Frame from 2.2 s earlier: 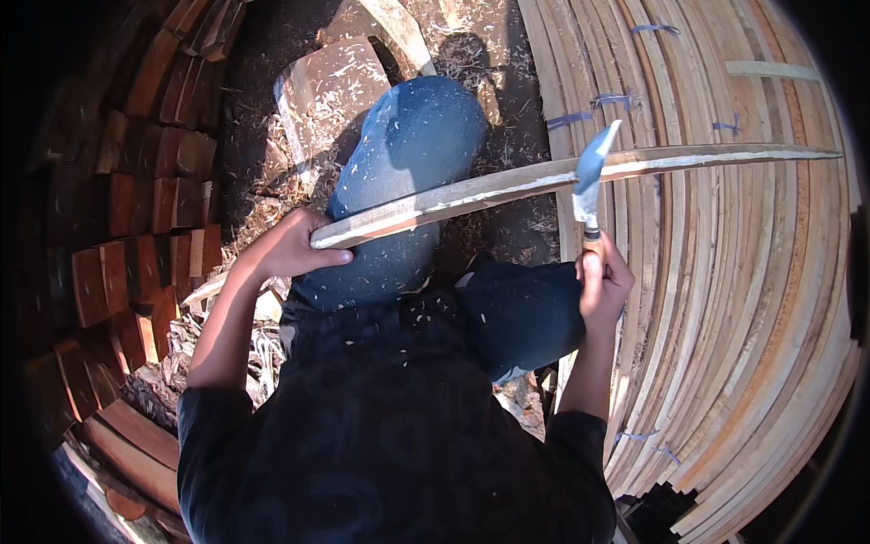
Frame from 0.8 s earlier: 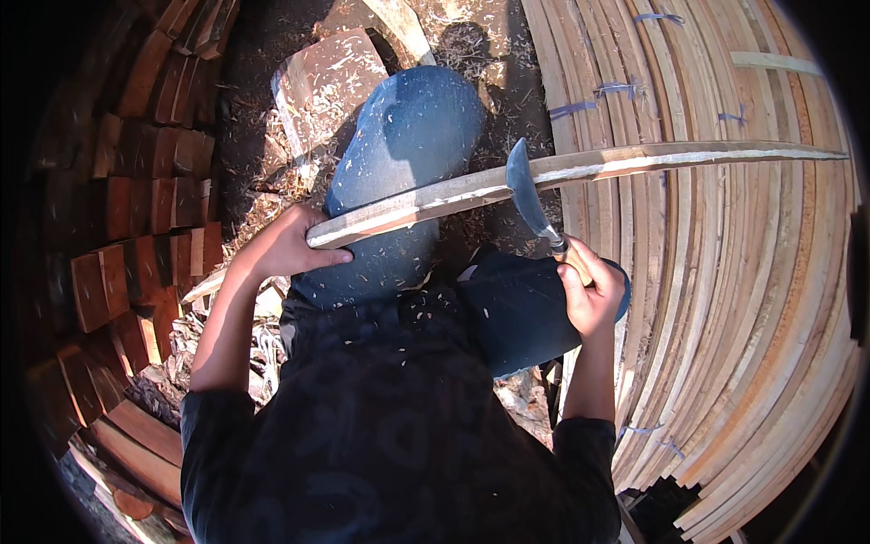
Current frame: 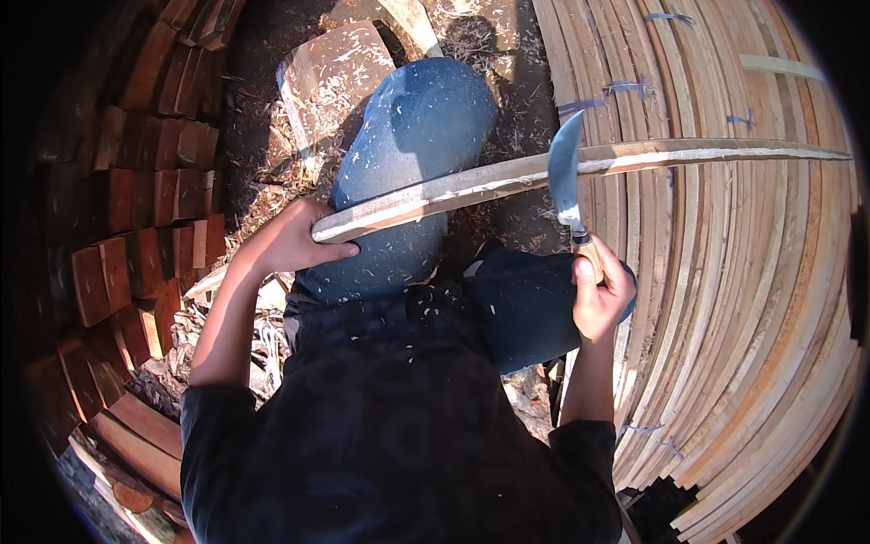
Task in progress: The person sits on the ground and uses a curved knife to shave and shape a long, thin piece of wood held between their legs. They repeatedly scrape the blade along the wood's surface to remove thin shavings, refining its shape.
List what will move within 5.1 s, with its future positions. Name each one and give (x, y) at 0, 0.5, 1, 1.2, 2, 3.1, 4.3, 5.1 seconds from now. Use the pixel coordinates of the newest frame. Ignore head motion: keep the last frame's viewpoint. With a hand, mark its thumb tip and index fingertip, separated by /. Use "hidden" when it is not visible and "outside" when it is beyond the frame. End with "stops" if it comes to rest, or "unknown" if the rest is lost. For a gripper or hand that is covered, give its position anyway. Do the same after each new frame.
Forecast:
long wooden strip: (533, 171) (529, 176) (529, 174) (535, 172) (509, 188) (523, 171) (519, 173) (512, 174)
curved knife with wooden handle: (567, 199) (565, 202) (516, 216) (520, 218) (532, 219) (633, 207) (621, 209) (471, 228)
right hand: (573, 257)/(586, 232) (573, 257)/(583, 231) (550, 264)/(561, 235) (530, 278)/(546, 245) (545, 275)/(559, 245) (566, 265)/(581, 235) (547, 271)/(562, 241) (489, 280)/(502, 248)

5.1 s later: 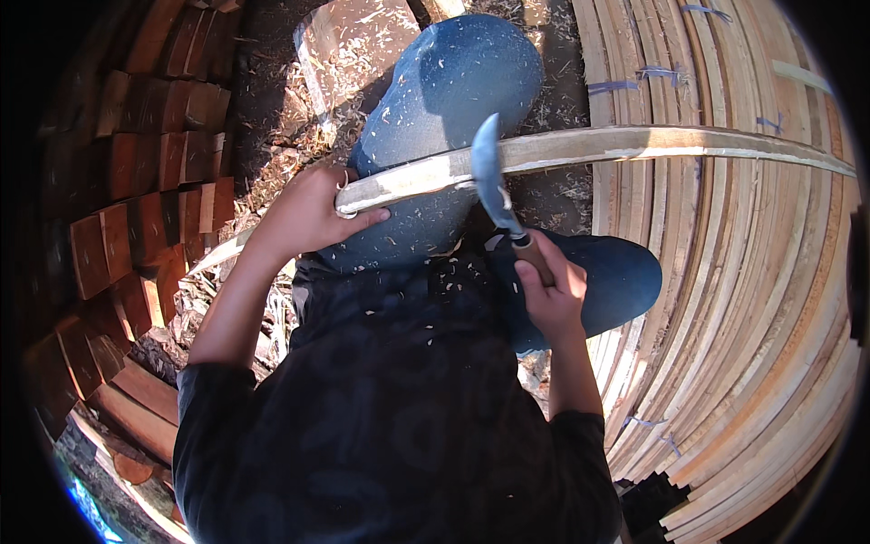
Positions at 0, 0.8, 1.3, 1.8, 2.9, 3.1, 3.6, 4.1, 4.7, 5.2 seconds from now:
long wooden strip: (544, 150) (537, 156) (518, 162) (551, 157) (530, 157) (542, 157) (545, 151) (546, 154) (527, 149) (527, 150)
curved knife with wooden handle: (499, 204) (606, 202) (541, 202) (538, 198) (624, 187) (531, 203) (533, 198) (535, 199) (608, 181) (575, 177)
right hand: (515, 261)/(531, 227) (580, 258)/(598, 229) (543, 262)/(563, 226) (552, 254)/(570, 217) (591, 248)/(600, 219) (547, 260)/(562, 230) (547, 256)/(560, 225) (548, 256)/(565, 223) (575, 242)/(574, 214) (567, 233)/(575, 209)

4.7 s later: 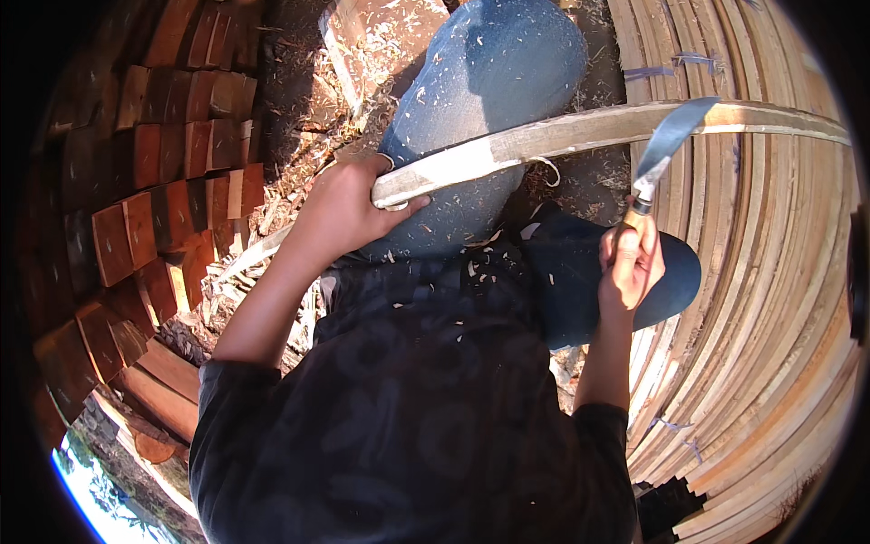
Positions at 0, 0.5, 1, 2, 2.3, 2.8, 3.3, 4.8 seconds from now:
long wooden strip: (565, 133) (566, 134) (567, 130) (573, 133) (562, 137) (562, 138) (562, 136) (531, 146)
curved knife with wooden handle: (650, 170) (615, 164) (655, 170) (560, 180) (599, 196) (617, 193) (589, 182) (559, 189)
right hand: (615, 234)/(615, 204) (607, 224)/(615, 198) (626, 226)/(650, 198) (581, 238)/(597, 207) (590, 251)/(611, 223) (599, 250)/(618, 221) (590, 244)/(606, 212) (570, 243)/(587, 205)

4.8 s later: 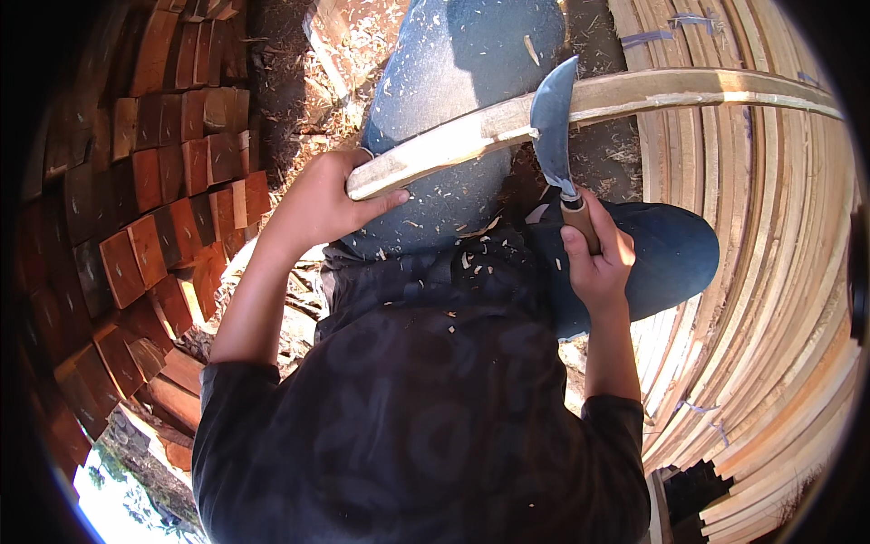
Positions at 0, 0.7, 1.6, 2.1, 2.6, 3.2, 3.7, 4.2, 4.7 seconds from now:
long wooden strip: (523, 120) (547, 108) (527, 119) (537, 114) (534, 110) (574, 98) (601, 97) (597, 104) (596, 108)
curved knife with wooden handle: (556, 163) (686, 159) (555, 162) (564, 165) (567, 148) (548, 162) (577, 150) (570, 155) (633, 157)
left hand: (399, 197)/(376, 176) (403, 197)/(378, 177) (400, 194)/(374, 176) (402, 191)/(377, 174) (401, 190)/(375, 173) (401, 190)/(377, 172) (402, 194)/(374, 173) (407, 195)/(367, 180) (420, 194)/(373, 182)
right hand: (572, 222)/(589, 179) (603, 217)/(617, 179) (561, 232)/(574, 191) (568, 228)/(579, 193) (572, 214)/(584, 177) (564, 223)/(578, 192) (582, 197)/(606, 174) (578, 197)/(608, 173) (643, 201)/(666, 193)

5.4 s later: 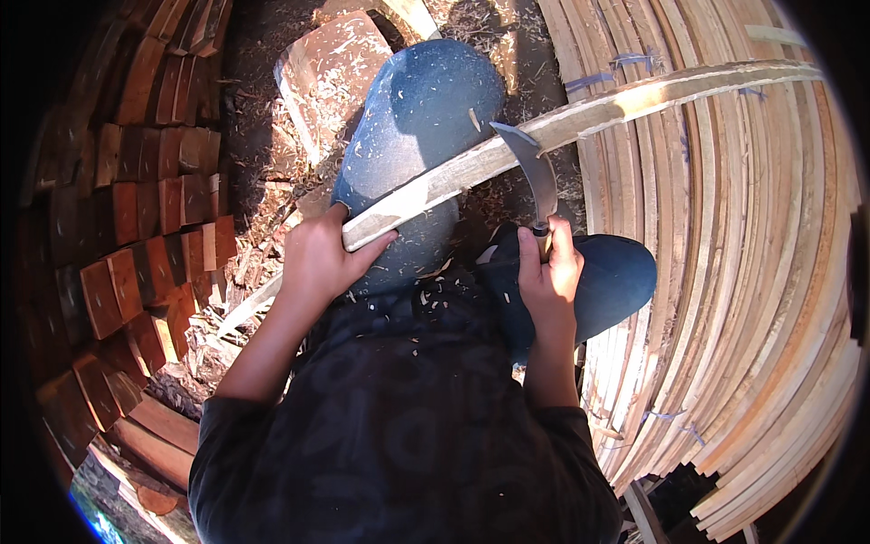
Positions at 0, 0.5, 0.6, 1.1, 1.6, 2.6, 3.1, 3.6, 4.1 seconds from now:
long wooden strip: (544, 132) (537, 122) (541, 121) (539, 128) (538, 152) (541, 142) (542, 130) (543, 136) (541, 151)
curved knife with wooden handle: (542, 185) (735, 270) (693, 245) (532, 185) (565, 191) (577, 193) (550, 193) (519, 198) (560, 190)
right hand: (519, 230)/(536, 223) (718, 277)/(699, 281) (678, 263)/(659, 271) (529, 218)/(546, 224) (561, 215)/(578, 221) (570, 224)/(586, 232) (515, 236)/(540, 240) (510, 231)/(534, 232) (533, 215)/(550, 234)

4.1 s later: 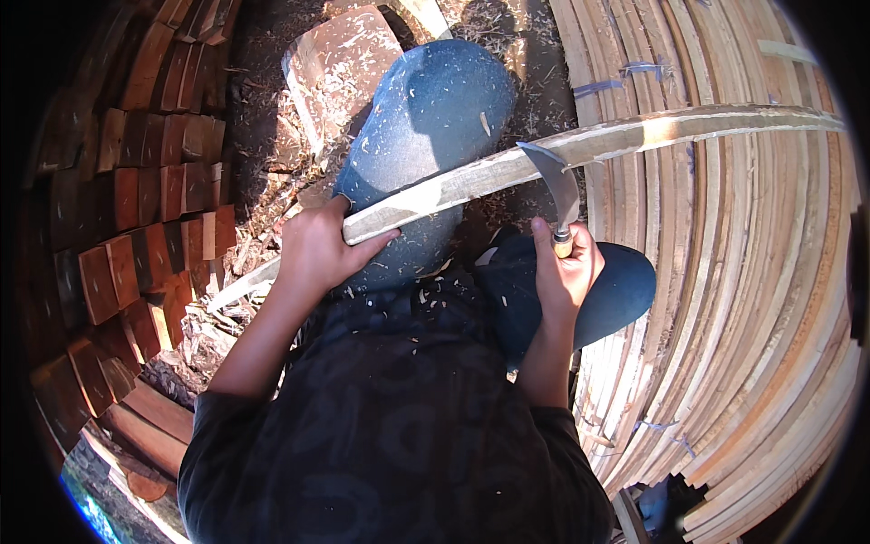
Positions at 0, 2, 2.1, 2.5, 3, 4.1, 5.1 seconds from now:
long wooden strip: (546, 155) (544, 146) (541, 148) (541, 165) (546, 154) (533, 157) (529, 163)
curved knife with wooden handle: (564, 196) (566, 201) (565, 200) (579, 205) (590, 219) (747, 277) (714, 252)
right hand: (535, 219)/(551, 239) (531, 242)/(548, 262) (532, 242)/(550, 263) (551, 240)/(555, 263) (556, 258)/(566, 273) (723, 270)/(700, 284) (688, 260)/(663, 272)

